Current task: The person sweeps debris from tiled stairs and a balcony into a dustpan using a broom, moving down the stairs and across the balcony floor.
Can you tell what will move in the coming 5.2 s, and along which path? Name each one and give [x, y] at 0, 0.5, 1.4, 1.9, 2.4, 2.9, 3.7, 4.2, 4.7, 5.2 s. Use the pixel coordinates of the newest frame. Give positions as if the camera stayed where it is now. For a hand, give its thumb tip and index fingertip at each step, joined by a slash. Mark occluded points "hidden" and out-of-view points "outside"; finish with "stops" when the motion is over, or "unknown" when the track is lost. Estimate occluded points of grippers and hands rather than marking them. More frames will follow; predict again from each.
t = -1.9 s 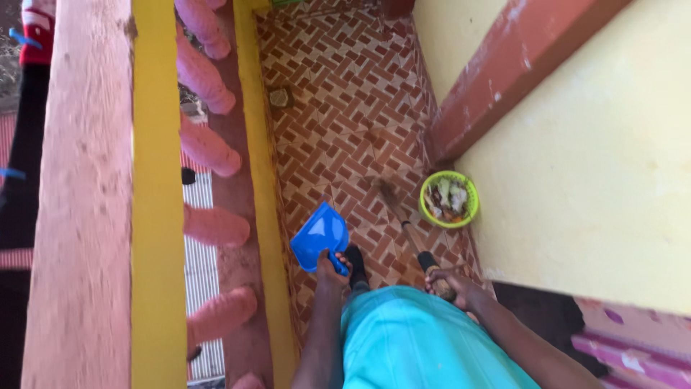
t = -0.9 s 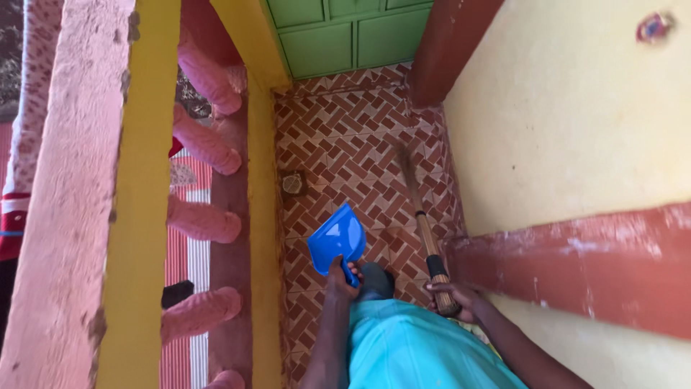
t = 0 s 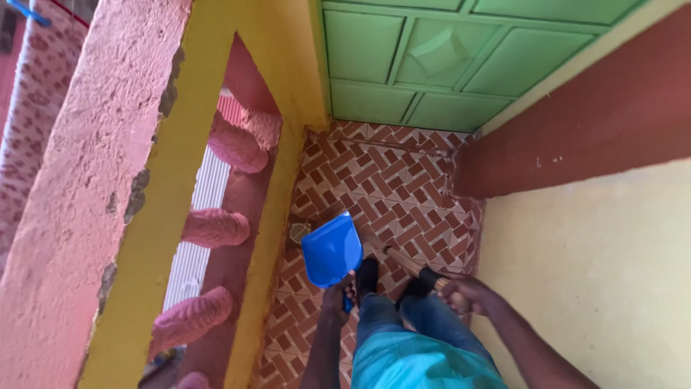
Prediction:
blue plastic dustpan: [331, 251] [334, 273] [363, 313] [373, 336] [378, 310] [383, 320] [394, 346] [408, 372] [395, 347] [390, 349]
stick broom with black band: [402, 260] [428, 217] [420, 223] [402, 222] [389, 166] [380, 190] [380, 200] [376, 298] [404, 278] [405, 198]
left hand: [353, 275]/[348, 282] [364, 284]/[365, 283] [402, 309]/[404, 312] [414, 323]/[416, 325] [416, 298]/[418, 301] [419, 299]/[422, 301] [427, 320]/[431, 322] [438, 344]/[441, 344] [427, 328]/[433, 330] [422, 330]/[426, 332]
right hand: [444, 292]/[439, 276] [466, 243]/[461, 233] [481, 203]/[455, 195] [444, 217]/[438, 215] [431, 187]/[424, 179] [440, 175]/[425, 166] [424, 204]/[420, 201] [421, 266]/[412, 257] [444, 258]/[438, 253] [449, 217]/[444, 210]

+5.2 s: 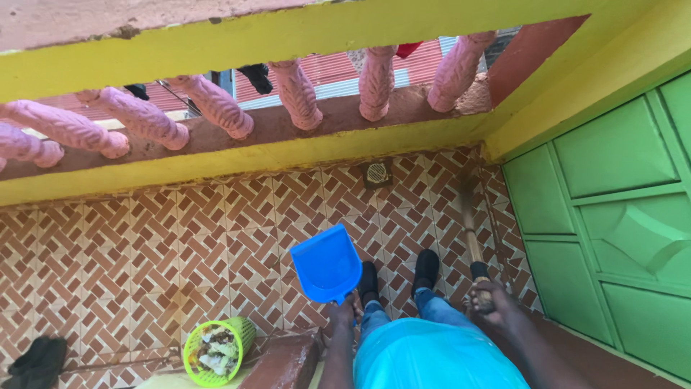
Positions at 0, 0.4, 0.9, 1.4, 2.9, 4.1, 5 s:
blue plastic dustpan: [326, 265] [334, 262] [332, 272] [334, 271] [297, 259] [482, 257] [528, 253]
stick broom with black band: [472, 238] [434, 256] [441, 219] [463, 220] [339, 217] [363, 185] [361, 195]
left hand: [352, 290]/[351, 294] [359, 287]/[358, 294] [354, 303]/[353, 307] [361, 299]/[359, 302] [337, 250]/[338, 252] [464, 223]/[468, 214] [504, 218]/[506, 212]
right hand: [470, 284]/[473, 280] [491, 303]/[487, 287] [461, 249]/[462, 247] [477, 260]/[473, 259] [368, 208]/[369, 211] [385, 173]/[387, 170] [407, 182]/[408, 180]

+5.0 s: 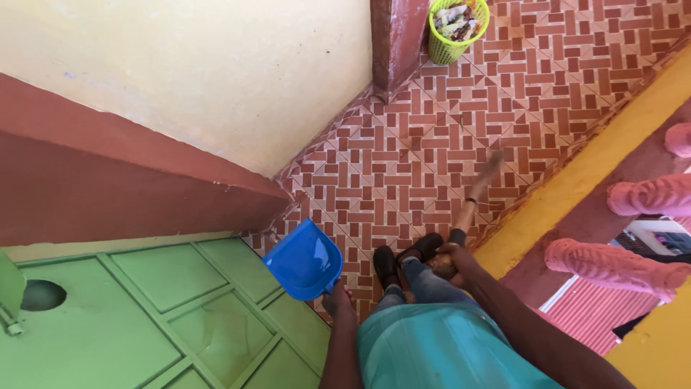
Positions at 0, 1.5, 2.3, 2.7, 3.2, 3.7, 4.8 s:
blue plastic dustpan: [304, 261] [284, 298] [315, 211] [351, 127] [361, 90] [372, 92] [440, 48]
stick broom with black band: [470, 207] [405, 161] [471, 165] [518, 144] [494, 119] [445, 188] [454, 158]
left hand: [340, 277]/[341, 284] [323, 304]/[326, 310] [347, 233]/[344, 237] [366, 152]/[361, 155] [361, 123]/[356, 127] [366, 127]/[364, 127] [409, 66]/[405, 65]
right hand: [439, 248]/[439, 251] [398, 196]/[401, 201] [495, 197]/[489, 200] [509, 180]/[503, 182] [454, 139]/[451, 143] [437, 169]/[435, 172] [407, 167]/[404, 167]

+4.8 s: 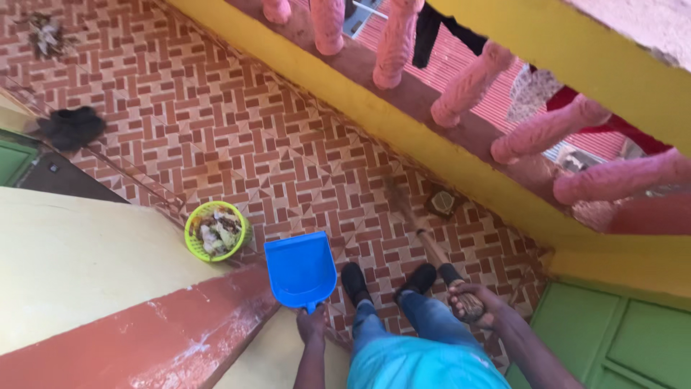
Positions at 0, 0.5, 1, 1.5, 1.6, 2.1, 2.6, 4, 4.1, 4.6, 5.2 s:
blue plastic dustpan: [300, 270] [321, 283] [321, 276] [309, 265] [308, 270] [308, 287] [309, 278] [375, 227] [383, 227] [407, 244] [473, 254]
stick broom with black band: [428, 242] [437, 241] [488, 261] [411, 208] [421, 219] [413, 216] [440, 268] [356, 226] [356, 222] [383, 254] [405, 271]
left hand: [326, 301]/[323, 305] [342, 318]/[339, 318] [345, 310]/[341, 311] [334, 301]/[330, 299] [333, 304]/[327, 304] [336, 320]/[334, 323] [335, 312]/[334, 312] [388, 263]/[391, 260] [392, 266]/[393, 264] [407, 295]/[406, 289] [393, 312]/[387, 281]
right hand: [454, 291]/[454, 293] [425, 256]/[427, 258] [470, 277]/[467, 277] [429, 257]/[423, 257] [427, 267]/[423, 267] [414, 255]/[414, 256] [409, 270]/[409, 274] [381, 311]/[394, 296] [384, 305]/[393, 293] [409, 272]/[407, 285] [464, 276]/[454, 276]

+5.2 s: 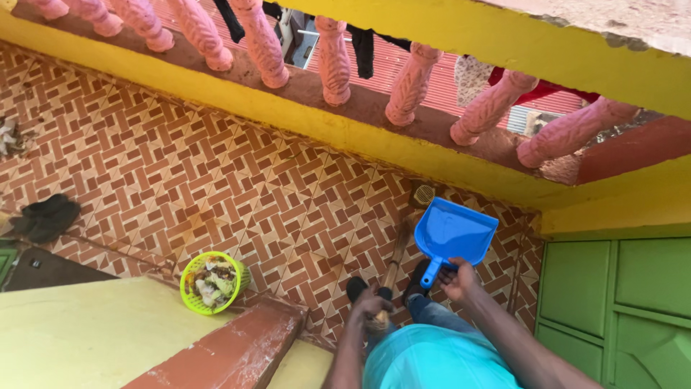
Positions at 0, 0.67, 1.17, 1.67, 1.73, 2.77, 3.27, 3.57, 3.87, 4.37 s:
blue plastic dustpan: [453, 234] [444, 234] [452, 230] [458, 228] [451, 225] [415, 227] [409, 232] [400, 232] [400, 228] [371, 222]
stick broom with black band: [394, 267] [346, 253] [310, 223] [352, 221] [331, 213] [285, 259] [258, 280] [304, 272] [269, 289] [274, 292]
left hand: [392, 309]/[380, 281] [350, 306]/[331, 281] [344, 248]/[329, 245] [342, 247]/[344, 245] [330, 238]/[333, 238] [300, 305]/[290, 297] [295, 312]/[272, 308] [321, 330]/[303, 313] [298, 329]/[281, 321] [302, 322]/[289, 318]
right hand: [450, 257]/[442, 260] [446, 259]/[441, 262] [454, 261]/[449, 262] [458, 258]/[454, 260] [455, 257]/[450, 259] [425, 257]/[421, 260] [420, 260]/[418, 264] [412, 258]/[410, 261] [411, 254]/[409, 257] [385, 246]/[383, 249]

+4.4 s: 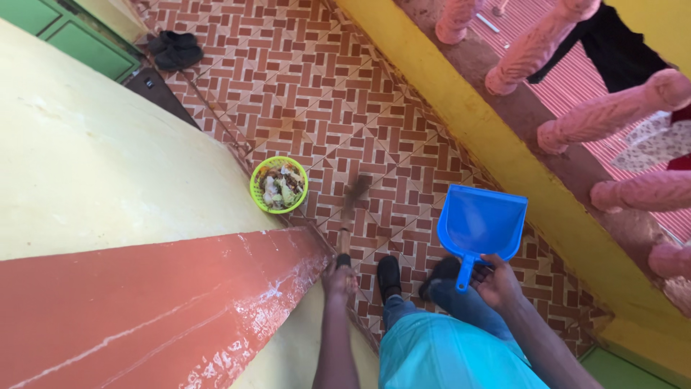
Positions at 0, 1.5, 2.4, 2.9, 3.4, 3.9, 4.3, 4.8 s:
blue plastic dustpan: [482, 225] [478, 107] [461, 84] [450, 93] [452, 89] [449, 86] [450, 79] [448, 89]
stick broom with black band: [345, 229] [390, 139] [304, 67] [361, 99] [348, 63] [347, 88] [364, 75] [301, 70]
left hand: [358, 270]/[344, 258] [378, 165]/[373, 153] [314, 106]/[301, 99] [334, 120]/[332, 115] [344, 110]/[332, 102] [339, 121]/[333, 121] [331, 115]/[326, 106] [299, 113]/[289, 106]
right hand: [485, 256]/[476, 256] [489, 126]/[486, 131] [473, 103]/[470, 109] [469, 109]/[464, 116] [462, 104]/[460, 112] [460, 104]/[459, 112] [459, 96]/[458, 104] [457, 106]/[457, 114]

